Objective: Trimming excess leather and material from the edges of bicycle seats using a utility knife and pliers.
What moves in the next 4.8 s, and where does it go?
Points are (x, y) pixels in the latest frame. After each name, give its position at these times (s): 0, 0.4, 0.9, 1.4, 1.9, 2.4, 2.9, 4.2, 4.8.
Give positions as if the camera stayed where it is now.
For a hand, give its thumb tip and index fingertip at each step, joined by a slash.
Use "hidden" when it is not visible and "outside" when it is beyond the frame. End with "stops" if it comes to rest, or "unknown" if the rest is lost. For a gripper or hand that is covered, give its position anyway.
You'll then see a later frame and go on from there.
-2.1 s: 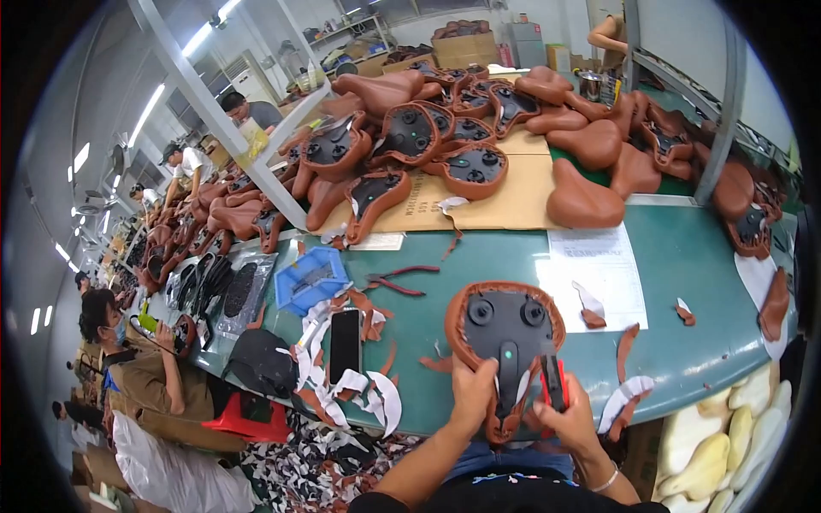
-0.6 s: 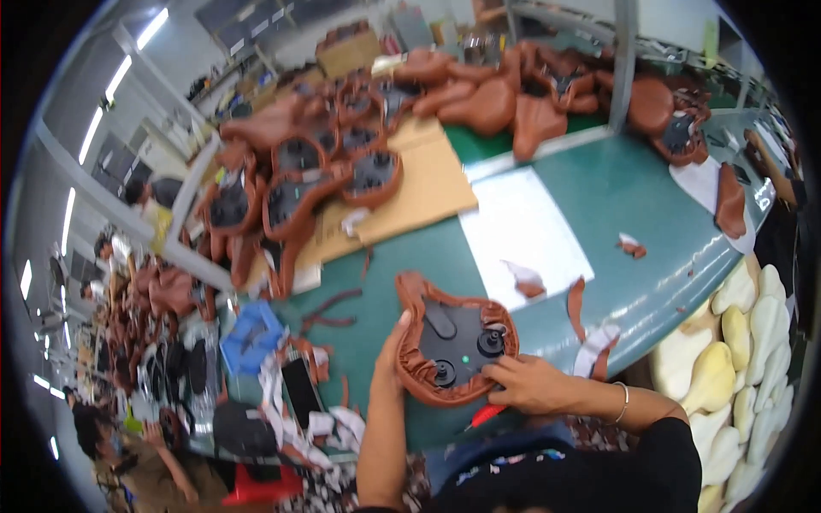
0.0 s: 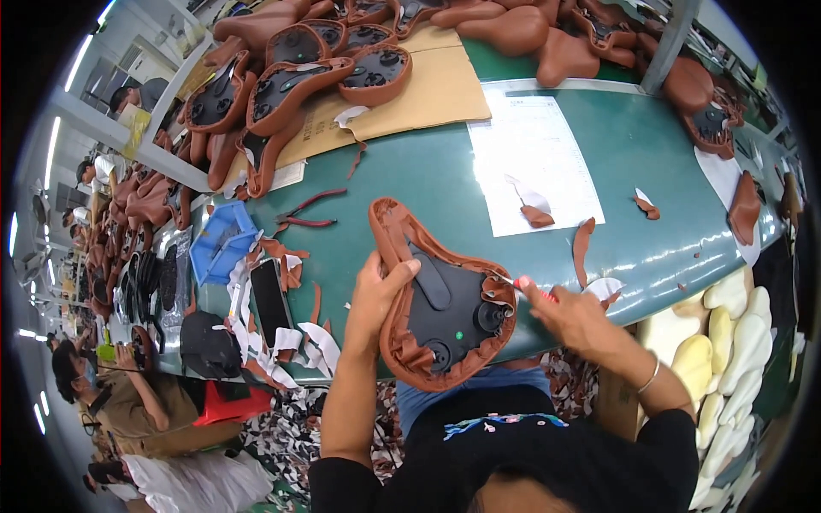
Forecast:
red utility knife: (532, 291) (536, 290) (533, 288) (490, 266) (335, 311) (317, 314) (313, 335) (533, 282) (543, 327)
red-handled pliers: (304, 213) (304, 213) (304, 213) (304, 213) (303, 211) (320, 273) (323, 276) (320, 210) (320, 210)
brown bicycle seat: (443, 305) (436, 317) (445, 323) (429, 319) (443, 315) (443, 315) (443, 315) (445, 324) (451, 323)
left hand: (413, 258)/(407, 249) (396, 282)/(393, 271) (485, 283)/(468, 284) (488, 285)/(486, 276) (329, 299)/(337, 295) (315, 314)/(327, 306) (310, 324)/(324, 314) (484, 287)/(466, 293) (379, 281)/(393, 288)
right hand: (536, 314)/(519, 280) (545, 315)/(537, 274) (543, 312)/(536, 270) (497, 293)/(484, 246) (323, 225)/(308, 203) (345, 285)/(339, 266) (335, 286)/(351, 296) (543, 307)/(543, 259) (552, 344)/(533, 312)

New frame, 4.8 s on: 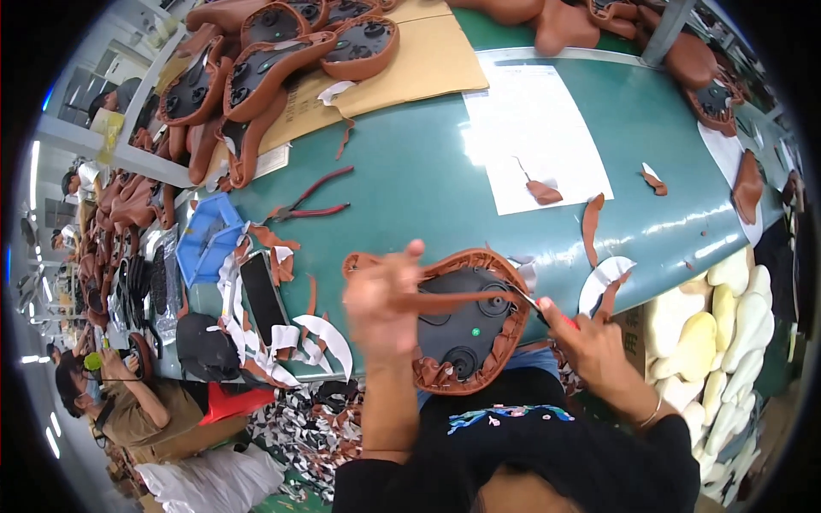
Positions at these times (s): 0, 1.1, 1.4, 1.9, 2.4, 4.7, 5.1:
red utility knife: (554, 315) (528, 288) (544, 247) (582, 285) (580, 327) (599, 210) (549, 264)
brown bicycle seat: (459, 321) (442, 274) (487, 324) (514, 317) (514, 304) (237, 53) (237, 53)
brown bicycle seat: (564, 27) (564, 27) (564, 27) (564, 27) (564, 27) (443, 192) (442, 289)
brown and white leather strip: (443, 301) (421, 262) (421, 262) (421, 262) (421, 262) hidden hidden
left hand: (378, 283)/(394, 289) (379, 191)/(381, 205) (365, 279)/(409, 316) (395, 350)/(391, 339) (506, 327)/(450, 283) (460, 203)/(453, 191) (403, 232)/(399, 246)
right hand: (563, 333)/(545, 302) (551, 304)/(534, 272) (555, 265)/(524, 248) (609, 308)/(593, 273) (581, 350)/(592, 312) (590, 232)/(589, 197) (559, 282)/(530, 254)

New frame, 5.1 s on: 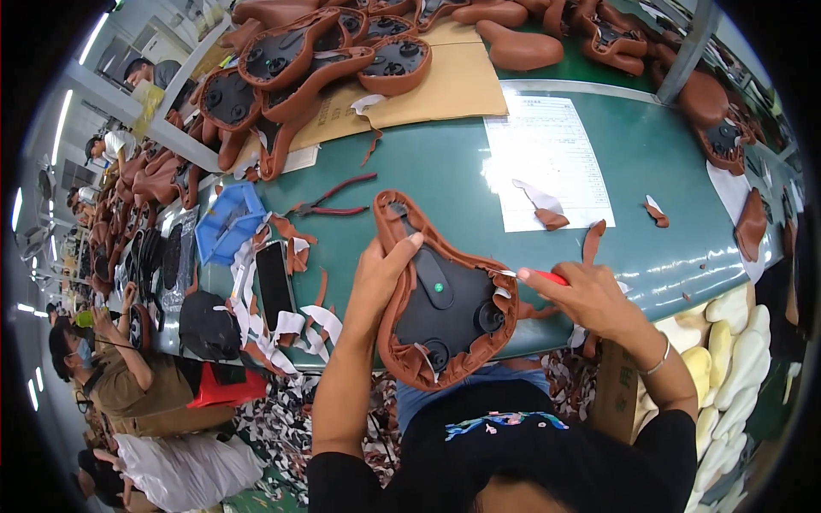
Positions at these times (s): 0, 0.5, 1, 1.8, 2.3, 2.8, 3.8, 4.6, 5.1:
red utility knife: (545, 278) (526, 322) (523, 250) (547, 329) (538, 295) (529, 321) (522, 277) (520, 285) (545, 281)
brown bicycle seat: (444, 301) (441, 314) (435, 330) (450, 337) (450, 325) (446, 317) (447, 310) (443, 287) (438, 334)
brown and white leather strip: hidden hidden hidden hidden hidden hidden (480, 249) (473, 248) (400, 313)
left hand: (415, 236)/(409, 250) (395, 256)/(399, 277) (381, 304)/(371, 300) (434, 262)/(444, 280) (475, 277)/(478, 262) (463, 254)/(468, 259) (451, 229)/(462, 238) (432, 230)/(424, 237) (307, 280)/(343, 315)
right hand: (554, 297)/(528, 267) (537, 352)/(531, 312) (506, 260)/(505, 227) (549, 347)/(533, 310) (548, 311)/(534, 276) (542, 342)/(533, 304) (539, 297)/(519, 262) (542, 298)/(524, 264) (563, 298)/(527, 277)

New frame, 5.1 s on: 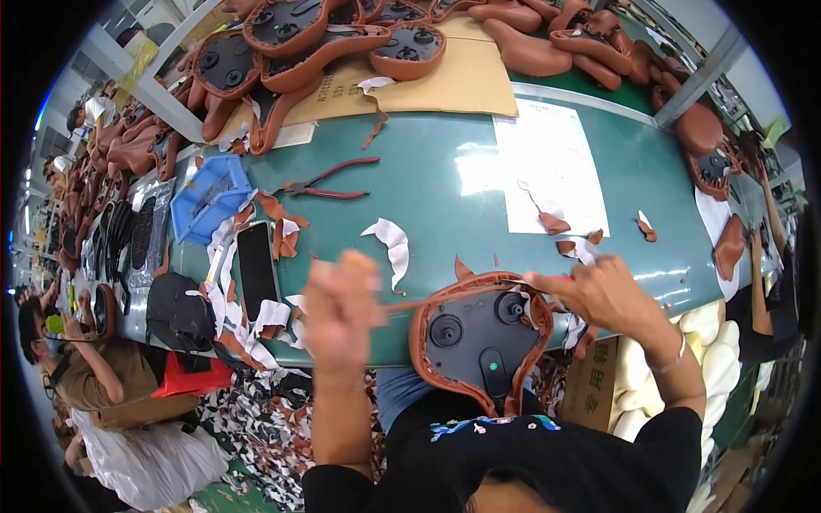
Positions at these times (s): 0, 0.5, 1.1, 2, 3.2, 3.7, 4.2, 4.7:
red utility knife: (549, 282) (554, 299) (540, 349) (517, 191) (343, 316) (343, 321) (344, 314) (359, 228)
red-handled pliers: (323, 182) (323, 182) (323, 182) (323, 182) (381, 271) (383, 285) (228, 197) (311, 179)
brown bicycle seat: (482, 336) (482, 337) (461, 300) (284, 2) outside stops
brown and white leather strip: (404, 308) (414, 271) (414, 271) hidden hidden hidden hidden hidden
left hand: (312, 268)/(351, 310) (440, 386)/(426, 380) (474, 350)/(427, 314) (311, 123)/(317, 108) (339, 317)/(353, 310) (340, 324)/(355, 317) (340, 308)/(352, 301) (331, 230)/(346, 205)
right hand: (565, 300)/(534, 278) (573, 316)/(558, 281) (544, 367)/(559, 325) (510, 183)/(502, 170) (397, 298)/(400, 276) (396, 313)/(408, 296) (245, 219)/(259, 210) (357, 246)/(352, 222)

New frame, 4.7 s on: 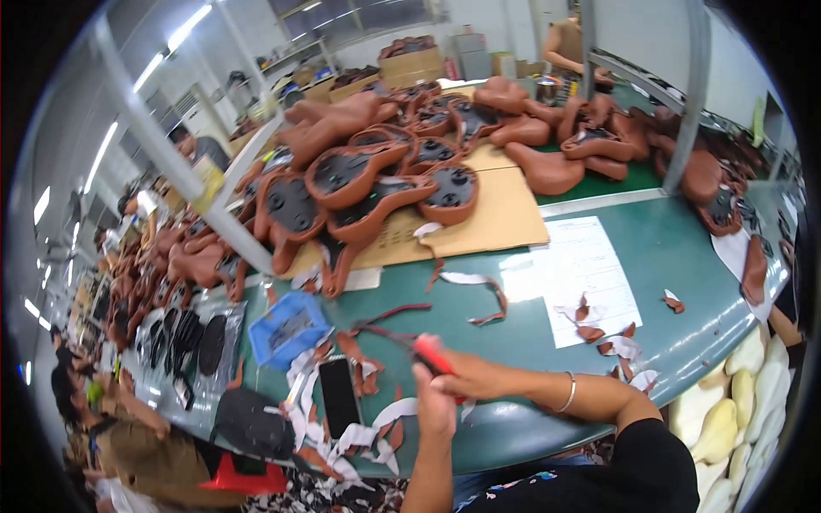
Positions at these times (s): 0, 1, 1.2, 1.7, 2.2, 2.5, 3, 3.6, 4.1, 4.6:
red utility knife: (436, 364) (560, 425) (598, 383) (591, 395) (547, 379) (557, 372) (574, 408) (583, 397) (546, 372) (573, 381)
brown bicycle seat: (548, 171) (508, 362) (500, 398) (504, 409) (499, 433) (508, 432) (510, 431) (513, 424) (520, 428) (505, 417)
left hand: (415, 368)/(423, 344) (473, 320)/(491, 318) (478, 362)/(473, 357) (490, 373)/(477, 371) (469, 419)/(459, 417) (526, 407)/(516, 386) (522, 373)/(524, 380) (502, 378)/(491, 372) (501, 388)/(488, 381) (536, 394)/(529, 391)
right hand: (437, 379)/(429, 359) (572, 416)/(555, 402) (591, 406)/(588, 377) (598, 408)/(577, 387) (564, 389)/(572, 348) (559, 397)/(559, 359) (587, 419)/(576, 394) (597, 415)/(575, 388) (556, 390)/(557, 359) (585, 399)/(582, 369)

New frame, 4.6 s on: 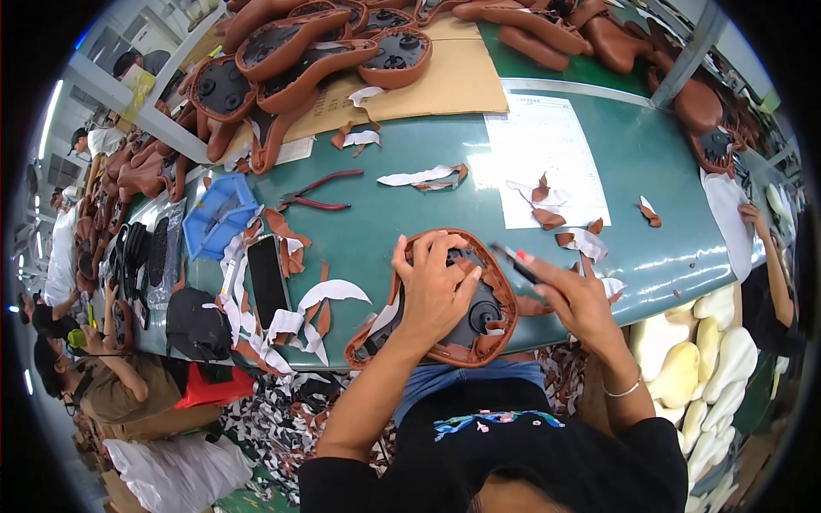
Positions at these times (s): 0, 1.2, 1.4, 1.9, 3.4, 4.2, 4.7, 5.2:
red utility knife: (523, 265) (568, 274) (560, 315) (570, 280) (601, 163) (561, 71) (539, 268) (522, 285)
brown bicycle seat: (446, 301) (492, 301) (494, 302) (485, 306) (272, 5) (272, 5) hidden hidden
brown bicycle seat: (526, 22) (526, 22) (526, 22) (526, 22) (526, 22) (510, 22) (425, 285) (426, 290)
left hand: (479, 276)/(472, 272) (474, 321)/(448, 302) (483, 324)/(445, 291) (475, 336)/(436, 310) (237, 142)/(220, 136) (236, 105)/(238, 108) (376, 247)/(388, 244) (386, 241)/(388, 244)
right hand: (537, 291)/(535, 252) (584, 294)/(571, 262) (565, 342)/(570, 304) (553, 309)/(578, 262) (591, 171)/(591, 170) (549, 56)/(550, 58) (532, 288)/(537, 258) (540, 305)/(511, 275)

